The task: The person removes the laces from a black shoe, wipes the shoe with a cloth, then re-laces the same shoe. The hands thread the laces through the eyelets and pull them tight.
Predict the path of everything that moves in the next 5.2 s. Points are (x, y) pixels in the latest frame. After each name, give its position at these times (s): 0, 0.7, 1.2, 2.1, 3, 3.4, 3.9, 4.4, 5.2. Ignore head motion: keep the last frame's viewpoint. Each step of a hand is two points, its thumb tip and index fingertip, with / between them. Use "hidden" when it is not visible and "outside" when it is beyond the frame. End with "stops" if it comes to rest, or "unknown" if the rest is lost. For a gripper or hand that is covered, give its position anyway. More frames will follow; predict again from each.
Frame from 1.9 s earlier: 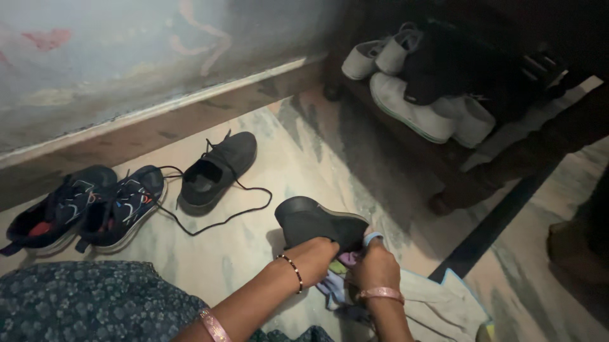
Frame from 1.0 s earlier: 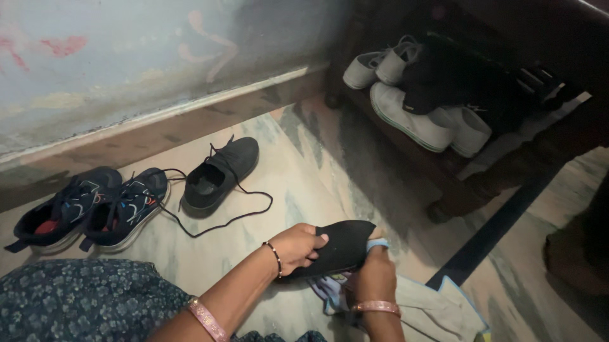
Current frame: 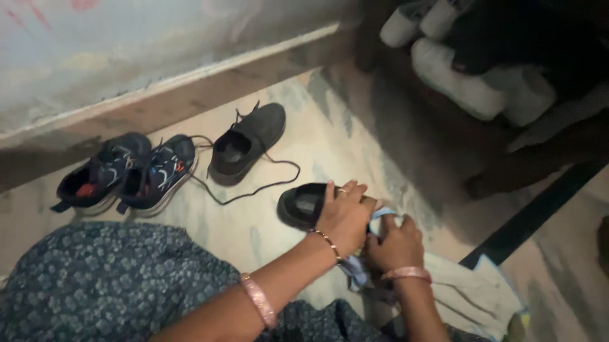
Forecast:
black shoe: (314, 206) (312, 194) (354, 191) (338, 264) stops
printed cloth with blue trim: (438, 285) (433, 280) (443, 277) (445, 264) (496, 281) (516, 274) (401, 284) (393, 269) (397, 257)
long black shoelace: (251, 193) (251, 193) (251, 193) (251, 193) (294, 174) (291, 189) (320, 195) (403, 188) (398, 197)
left hand: (367, 221)/(369, 206) (359, 225)/(366, 197) (354, 215)/(364, 195) (332, 204)/(330, 201) (275, 192)/(276, 182) (412, 218)/(405, 217) (413, 212)/(412, 222) (381, 156)/(384, 172) (400, 207)/(394, 210)
right hand: (370, 239)/(385, 212) (360, 237)/(375, 202) (382, 252)/(386, 232) (438, 283)/(442, 272) (597, 249)/(589, 254) outside/(608, 270) (405, 227)/(409, 204) (431, 222)/(418, 228) (407, 220)/(395, 211)

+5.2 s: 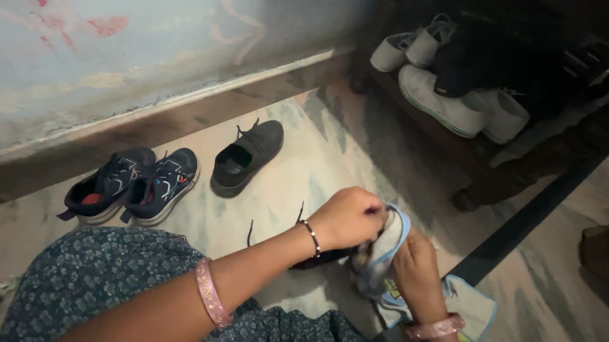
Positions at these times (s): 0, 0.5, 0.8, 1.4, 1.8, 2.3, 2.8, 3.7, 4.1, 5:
printed cloth with blue trim: (385, 261) (398, 271) (424, 271) (436, 274) (391, 254) (414, 264) (397, 294) (391, 267) (389, 263) (424, 282)
long black shoelace: (385, 208) (345, 160) (337, 147) (344, 176) (378, 180) (410, 206) (423, 237) (397, 206) (405, 224) (406, 224)
left hand: (386, 216)/(381, 219) (271, 93)/(277, 103) (218, 73)/(227, 78) (406, 219)/(415, 198) (398, 202)/(400, 205) (431, 244)/(428, 249) (438, 288)/(436, 286) (383, 237)/(398, 228) (403, 217)/(397, 217) (362, 176)/(372, 165)
right hand: (393, 227)/(382, 221) (429, 246)/(414, 243) (473, 248)/(459, 247) (494, 258)/(465, 246) (397, 270)/(412, 249) (451, 284)/(447, 281) (406, 312)/(408, 301) (408, 235)/(396, 227) (412, 238)/(401, 231) (484, 249)/(463, 245)

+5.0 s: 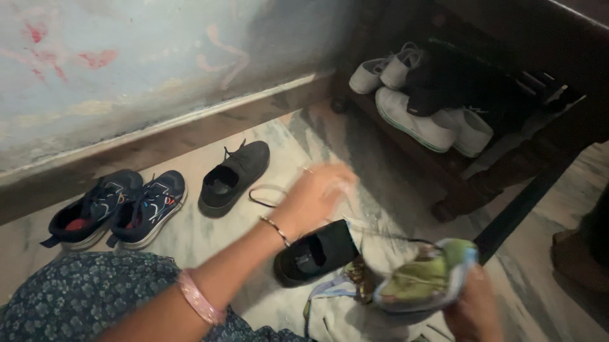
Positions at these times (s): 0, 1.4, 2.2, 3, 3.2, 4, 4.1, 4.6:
printed cloth with blue trim: (404, 290) (374, 268) (402, 283) (393, 278) (402, 275) (396, 291) (395, 286) (445, 293)
long black shoelace: (385, 236) (374, 216) (341, 191) (383, 231) (364, 201) (391, 238) (396, 239) (370, 227)
left hand: (341, 193)/(350, 182) (380, 234)/(380, 230) (265, 128)/(271, 131) (367, 216)/(361, 217) (333, 169)/(329, 171) (398, 266)/(399, 255) (393, 253)/(394, 248) (333, 181)/(334, 180)
right hand: (456, 255)/(437, 252) (382, 250)/(375, 239) (448, 263)/(435, 264) (416, 254)/(405, 248) (440, 264)/(428, 257) (411, 272)/(406, 254) (415, 266)/(406, 256) (496, 274)/(490, 265)

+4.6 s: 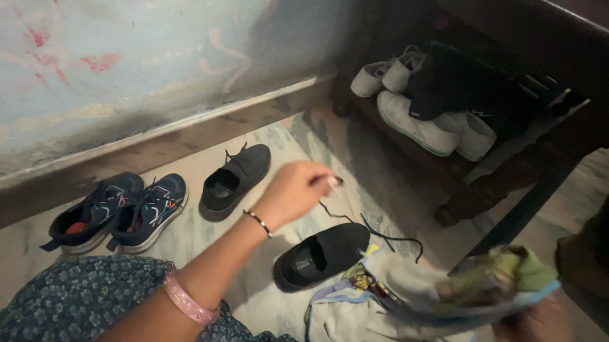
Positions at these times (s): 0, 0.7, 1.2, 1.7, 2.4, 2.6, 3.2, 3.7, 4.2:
printed cloth with blue trim: (447, 296) (374, 283) (404, 298) (401, 297) (436, 304) (455, 307) (477, 322) (452, 302) (452, 302)
long black shoelace: (371, 230) (371, 226) (324, 205) (378, 252) (366, 194) (357, 181) (338, 198) (374, 223) (406, 272)
left hand: (335, 183)/(336, 182) (362, 204)/(365, 216) (253, 124)/(258, 129) (351, 187)/(346, 186) (301, 149)/(300, 144) (256, 116)/(259, 116) (340, 178)/(343, 178) (354, 202)/(354, 214) (359, 227)/(361, 238)
right hand: (499, 277)/(493, 268) (382, 269)/(373, 259) (436, 289)/(425, 283) (436, 279)/(433, 274) (481, 289)/(475, 288) (510, 298)/(510, 293) (498, 304)/(517, 283) (382, 252)/(372, 246) (456, 271)/(465, 236)

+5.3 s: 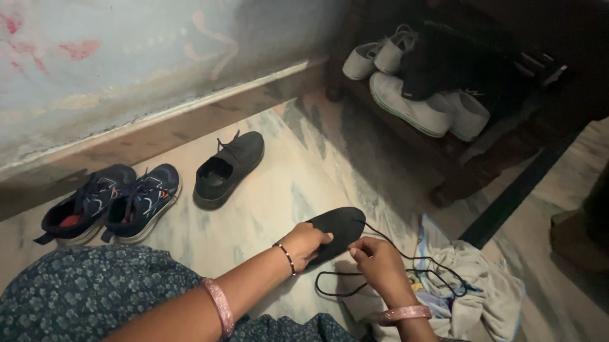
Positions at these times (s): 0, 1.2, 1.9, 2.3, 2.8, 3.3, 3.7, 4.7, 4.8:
left hand: (331, 237)/(331, 234) (325, 238)/(324, 234) (329, 233)/(318, 233) (328, 233)/(322, 237) (328, 235)/(324, 239) (327, 239)/(318, 237) (325, 240)/(321, 241) stops
right hand: (352, 251)/(353, 251) (339, 245)/(343, 246) (337, 245)/(342, 247) (334, 245)/(340, 249) (335, 246)/(338, 250) (335, 250)/(338, 253) (334, 253)/(334, 254) (335, 250)/(335, 250) (334, 250)/(337, 245)

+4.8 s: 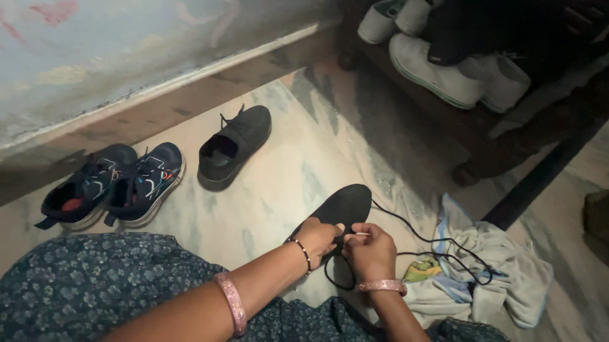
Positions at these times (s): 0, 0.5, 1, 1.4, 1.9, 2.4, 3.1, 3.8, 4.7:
right hand: (347, 237)/(351, 232) (352, 237)/(361, 227) (344, 236)/(352, 232) (346, 237)/(354, 232) (347, 236)/(357, 230) (345, 234)/(359, 231) (349, 236)/(364, 234) (357, 239)/(364, 236) (345, 230)/(356, 232)

